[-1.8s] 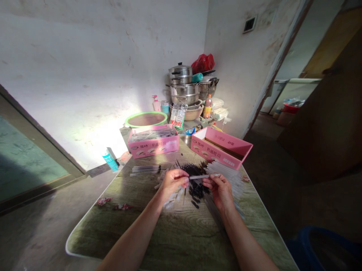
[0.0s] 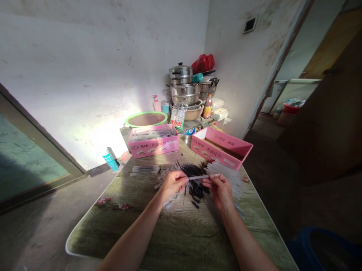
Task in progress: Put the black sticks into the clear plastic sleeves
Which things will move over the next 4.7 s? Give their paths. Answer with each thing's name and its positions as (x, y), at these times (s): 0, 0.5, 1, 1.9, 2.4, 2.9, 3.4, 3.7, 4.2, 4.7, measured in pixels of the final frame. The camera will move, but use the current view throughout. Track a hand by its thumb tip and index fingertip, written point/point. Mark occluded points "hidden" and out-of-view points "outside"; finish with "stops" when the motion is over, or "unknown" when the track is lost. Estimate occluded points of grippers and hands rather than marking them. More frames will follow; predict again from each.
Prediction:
translucent plastic pen sleeve: (202, 177) (202, 177) (202, 178) (214, 178) (208, 182) (207, 182) (205, 183) (200, 181) (194, 185) (193, 184)
left hand: (190, 178)/(188, 182) (190, 179)/(187, 178) (191, 183)/(188, 183) (176, 170)/(178, 166) (185, 177)/(188, 179) (187, 184)/(185, 183) (184, 177)/(187, 175) (184, 172)/(185, 171) (181, 170)/(182, 170) (187, 175)/(186, 175)
right hand: (210, 176)/(213, 177) (210, 175)/(213, 177) (210, 175)/(212, 178) (215, 174)/(215, 177) (208, 175)/(208, 179) (207, 176)/(208, 180) (206, 176)/(205, 180) (200, 181)/(195, 184) (195, 186)/(192, 189) (194, 185)/(192, 191)

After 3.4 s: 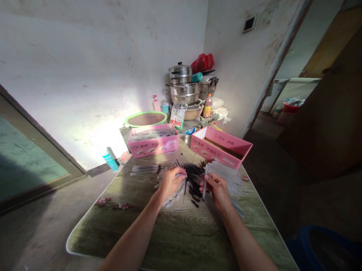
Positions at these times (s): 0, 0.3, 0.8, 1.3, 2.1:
translucent plastic pen sleeve: (205, 182) (199, 181) (193, 184) (193, 184) (195, 186)
left hand: (184, 176)/(187, 175) (184, 172)/(184, 171) (181, 170)/(181, 169) (187, 174)/(186, 174) (190, 178)/(187, 177)
right hand: (205, 176)/(204, 179) (199, 180)/(195, 183) (195, 185)/(192, 189) (194, 185)/(192, 190) (198, 186)/(195, 193)

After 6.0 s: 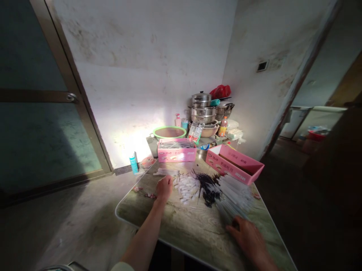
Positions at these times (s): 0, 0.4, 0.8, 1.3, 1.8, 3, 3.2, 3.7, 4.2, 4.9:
translucent plastic pen sleeve: hidden hidden hidden (220, 179) (220, 180) (211, 185) (216, 184) (220, 183) (216, 183) (220, 184)
thin black stick: hidden hidden hidden hidden hidden (199, 178) (199, 176) (201, 176) (206, 184) hidden
left hand: (170, 180)/(172, 181) (185, 174)/(187, 177) (189, 174)/(191, 175) (190, 174)/(192, 174) (200, 181)/(203, 182) (200, 176)/(200, 171) (199, 175)/(196, 174) (199, 174)/(195, 175) (208, 185)/(204, 184) (207, 197)/(209, 196)
right hand: (231, 225)/(233, 229) (230, 219)/(228, 219) (228, 212)/(226, 215) (218, 179)/(221, 185) (218, 181)/(218, 186) (211, 188)/(211, 190) (213, 185)/(213, 186) (216, 182)/(217, 182) (215, 183)/(214, 183) (222, 183)/(221, 182)

